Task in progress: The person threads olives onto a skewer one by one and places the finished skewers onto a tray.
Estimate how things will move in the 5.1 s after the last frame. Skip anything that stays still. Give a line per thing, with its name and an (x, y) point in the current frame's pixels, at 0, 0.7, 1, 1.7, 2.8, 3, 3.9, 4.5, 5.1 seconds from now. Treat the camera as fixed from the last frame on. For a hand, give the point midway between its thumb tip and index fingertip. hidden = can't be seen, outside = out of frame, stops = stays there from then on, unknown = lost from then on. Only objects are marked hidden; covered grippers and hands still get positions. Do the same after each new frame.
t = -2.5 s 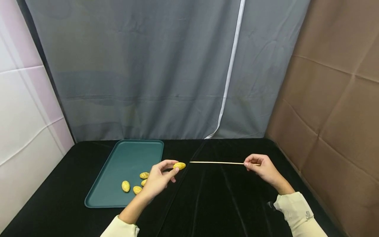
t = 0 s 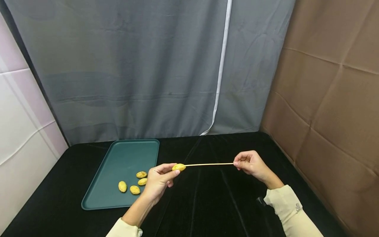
wooden skewer: (214, 164) (212, 165) (211, 164) (211, 164) (207, 164) (207, 164) (204, 164) stops
yellow olive: (179, 168) (180, 167) (180, 168) (182, 168) (182, 168) (182, 167) (183, 167) (185, 167) (186, 166)
left hand: (171, 168) (172, 167) (173, 167) (174, 168) (174, 168) (174, 167) (176, 166) (178, 166) (179, 165)
right hand: (227, 164) (224, 164) (224, 165) (224, 164) (220, 164) (220, 164) stops

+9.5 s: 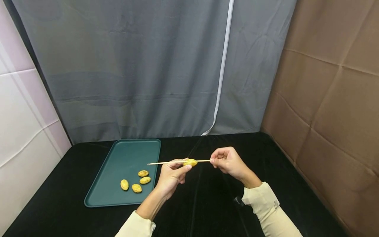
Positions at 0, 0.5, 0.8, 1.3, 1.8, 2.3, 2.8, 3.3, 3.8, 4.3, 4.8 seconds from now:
wooden skewer: (187, 162) (186, 162) (184, 162) (182, 162) (180, 163) (179, 163) (178, 160) (175, 157) (174, 160) (173, 161) (170, 162)
right hand: (203, 161) (202, 161) (201, 161) (198, 161) (197, 162) (196, 162) (196, 161) (200, 162) (201, 164) stops

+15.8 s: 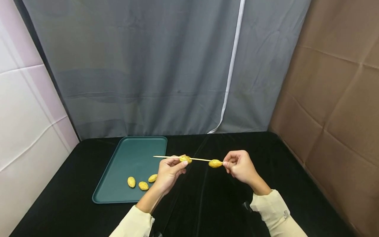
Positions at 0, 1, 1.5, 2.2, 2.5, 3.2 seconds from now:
yellow olive with brown spots: (185, 159) (191, 160) (195, 160) (197, 161) stops
left hand: (178, 161) (184, 161) (188, 161) (189, 162) stops

